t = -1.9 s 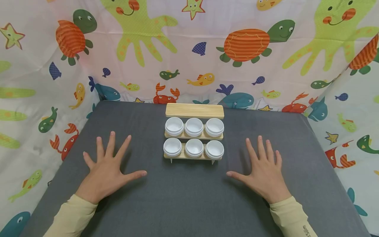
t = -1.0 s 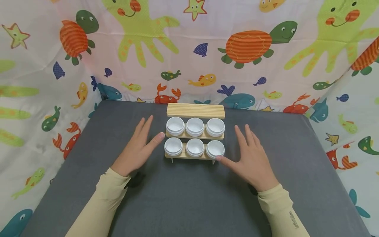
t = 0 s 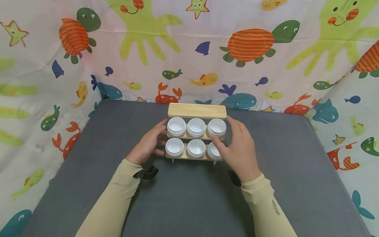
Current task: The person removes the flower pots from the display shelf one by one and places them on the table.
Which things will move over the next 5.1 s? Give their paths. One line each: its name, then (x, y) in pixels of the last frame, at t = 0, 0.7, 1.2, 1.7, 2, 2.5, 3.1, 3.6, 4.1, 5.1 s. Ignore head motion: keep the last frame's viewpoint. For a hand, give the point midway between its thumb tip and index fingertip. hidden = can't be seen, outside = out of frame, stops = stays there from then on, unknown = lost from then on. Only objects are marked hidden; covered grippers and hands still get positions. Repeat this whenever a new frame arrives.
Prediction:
small white flower pot: (217, 128) (217, 128) (217, 127) (218, 124) (220, 124) (232, 126) (241, 132) (241, 135) stops
right hand: (221, 127) (219, 127) (218, 128) (219, 125) (221, 124) (232, 126) (240, 130) (240, 133) stops

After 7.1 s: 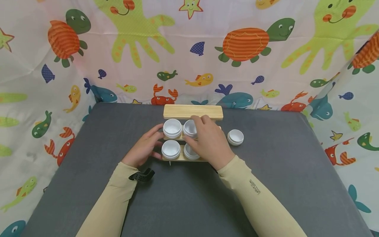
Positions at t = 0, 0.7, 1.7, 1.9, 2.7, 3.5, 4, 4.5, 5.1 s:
small white flower pot: (191, 128) (195, 129) (226, 129) (233, 129) (246, 130) (254, 132) (254, 135) stops
right hand: (190, 128) (194, 129) (224, 128) (231, 128) (246, 128) (253, 131) (253, 133) stops

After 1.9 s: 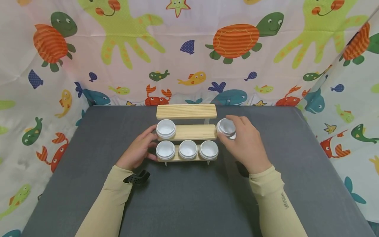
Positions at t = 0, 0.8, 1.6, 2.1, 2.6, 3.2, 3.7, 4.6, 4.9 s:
small white flower pot: (226, 127) (241, 127) (248, 129) (249, 132) stops
right hand: (224, 126) (240, 125) (247, 128) (248, 130) stops

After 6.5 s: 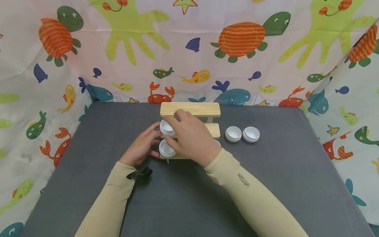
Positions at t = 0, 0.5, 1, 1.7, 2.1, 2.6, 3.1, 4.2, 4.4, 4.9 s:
small white flower pot: (168, 127) (167, 127) (167, 126) (178, 125) (194, 124) (218, 124) (239, 123) (267, 127) (269, 128) (273, 130)
right hand: (167, 128) (163, 130) (164, 130) (175, 128) (192, 126) (216, 125) (237, 123) (264, 126) (267, 127) (271, 129)

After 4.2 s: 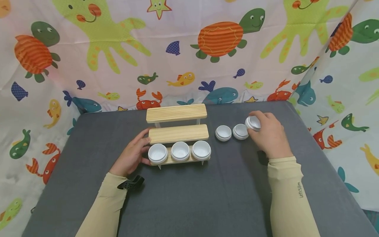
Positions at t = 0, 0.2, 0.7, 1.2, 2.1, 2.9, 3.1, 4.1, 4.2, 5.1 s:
right hand: (251, 123) (254, 123) (258, 125) (257, 127) (255, 127) (255, 128) (255, 128) (212, 132) (207, 138) (195, 149)

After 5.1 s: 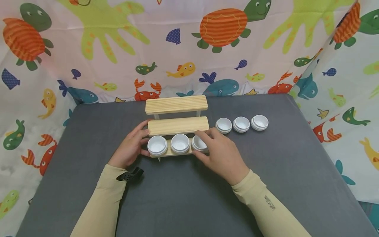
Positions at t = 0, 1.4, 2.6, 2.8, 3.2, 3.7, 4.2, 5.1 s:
small white flower pot: (201, 143) (219, 140) (224, 143) stops
right hand: (196, 142) (216, 139) (221, 141) (221, 141) (222, 142) (222, 142) (222, 142) (221, 138)

